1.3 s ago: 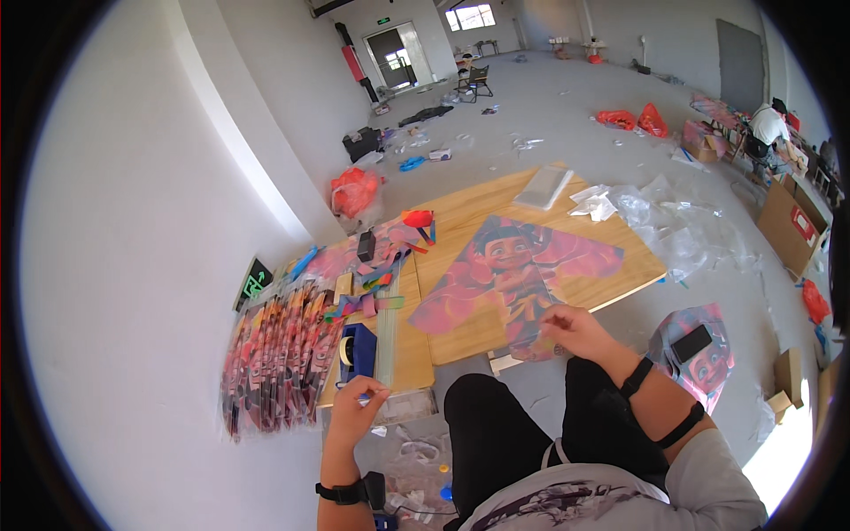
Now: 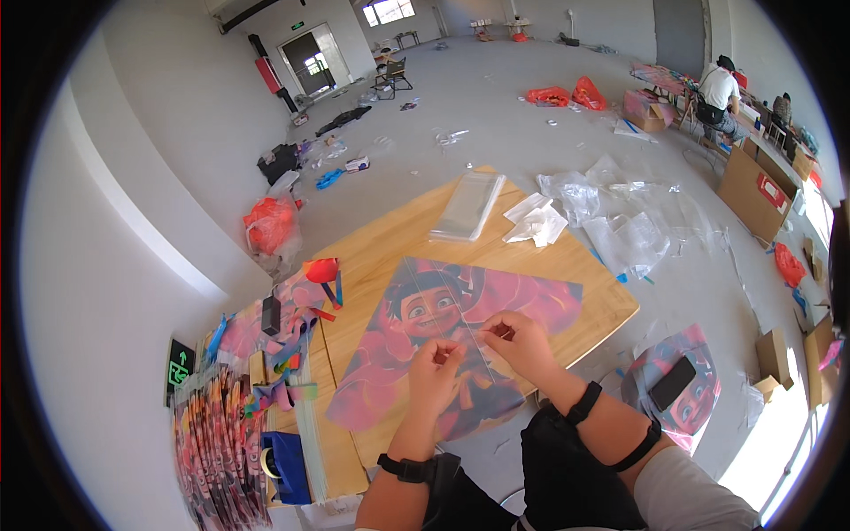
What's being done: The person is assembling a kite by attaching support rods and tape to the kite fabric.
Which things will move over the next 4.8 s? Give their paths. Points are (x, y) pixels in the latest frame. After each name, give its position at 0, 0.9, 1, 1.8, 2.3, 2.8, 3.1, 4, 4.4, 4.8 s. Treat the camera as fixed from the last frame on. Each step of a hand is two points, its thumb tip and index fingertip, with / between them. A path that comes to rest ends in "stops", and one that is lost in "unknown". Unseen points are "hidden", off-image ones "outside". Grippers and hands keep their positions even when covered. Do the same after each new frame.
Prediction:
strip of clear tape: (469, 339) (460, 312) (460, 312) (459, 313) (460, 312) (463, 313) hidden hidden hidden hidden
left hand: (462, 351)/(456, 351) (452, 319)/(434, 308) (452, 319)/(434, 309) (450, 319)/(432, 312) (446, 321)/(430, 314) (449, 329)/(448, 315) (466, 342)/(459, 316) (431, 476)/(433, 463) (435, 482)/(436, 473) (432, 475)/(433, 467)
right hand: (484, 335)/(487, 331) (470, 310)/(469, 286) (470, 311)/(469, 287) (468, 312)/(468, 293) (469, 313)/(476, 299) (475, 312)/(471, 299) (477, 331)/(470, 306) (546, 434)/(539, 425) (589, 504)/(590, 491) unknown

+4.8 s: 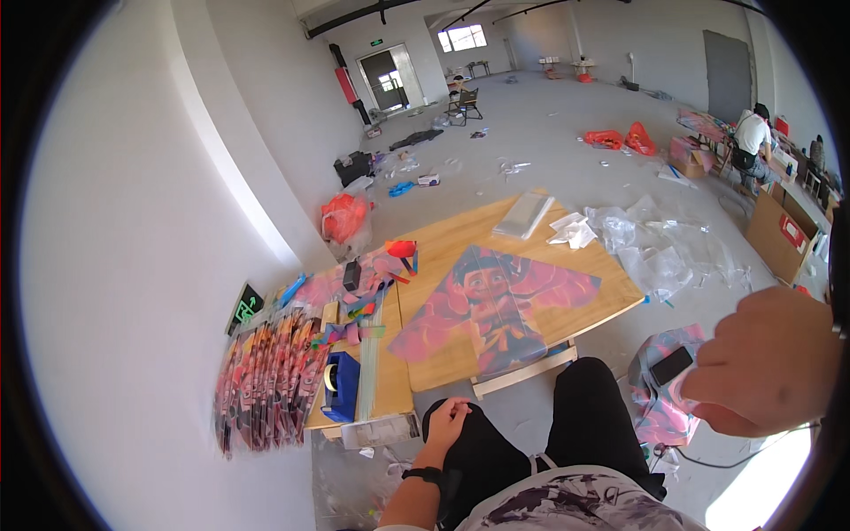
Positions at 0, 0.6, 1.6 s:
left hand: (466, 405)/(468, 401) (432, 401)/(429, 391) (330, 417)/(327, 418)
right hand: (715, 403)/(720, 386) (655, 401)/(647, 400) (615, 389)/(607, 396)

